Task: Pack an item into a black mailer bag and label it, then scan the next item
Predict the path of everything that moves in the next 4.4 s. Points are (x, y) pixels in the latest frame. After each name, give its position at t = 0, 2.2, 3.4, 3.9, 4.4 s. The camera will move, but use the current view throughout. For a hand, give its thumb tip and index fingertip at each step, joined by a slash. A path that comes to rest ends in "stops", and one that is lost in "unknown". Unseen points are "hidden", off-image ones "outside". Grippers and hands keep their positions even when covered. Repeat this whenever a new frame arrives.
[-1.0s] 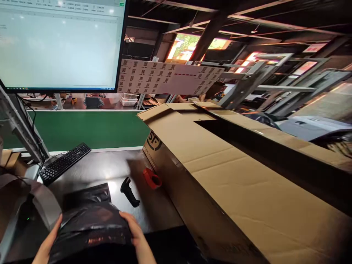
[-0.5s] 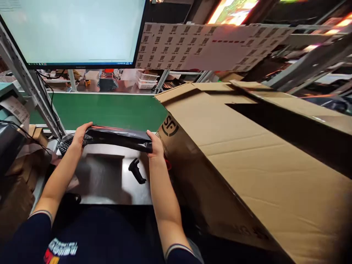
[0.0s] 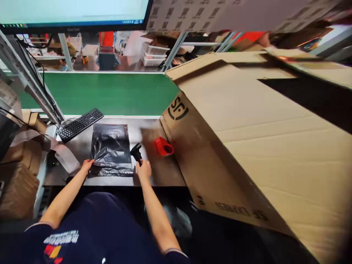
black plastic mailer bag: (112, 150) (112, 153) (116, 163) (116, 153) (115, 156)
left hand: (99, 158)/(95, 161) (89, 169)/(93, 159) (93, 190)/(101, 182) (94, 150)/(96, 153) (99, 151)/(96, 150)
right hand: (137, 161)/(138, 159) (180, 211)/(178, 218) (144, 185)/(136, 181) (134, 145)/(133, 149) unknown

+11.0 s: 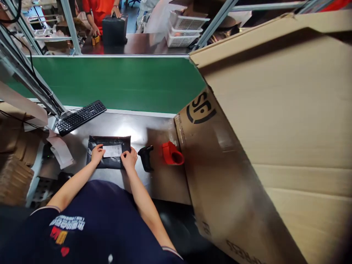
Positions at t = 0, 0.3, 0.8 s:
right hand: (124, 154)/(123, 155) (113, 155)/(113, 148) (114, 156)/(115, 147)

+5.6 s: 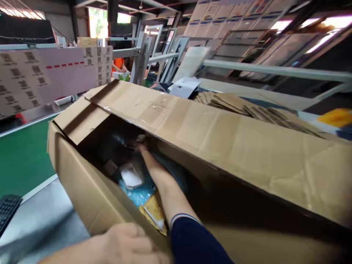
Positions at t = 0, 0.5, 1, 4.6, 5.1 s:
small white-grey parcel with barcode: hidden (144, 168) outside outside outside

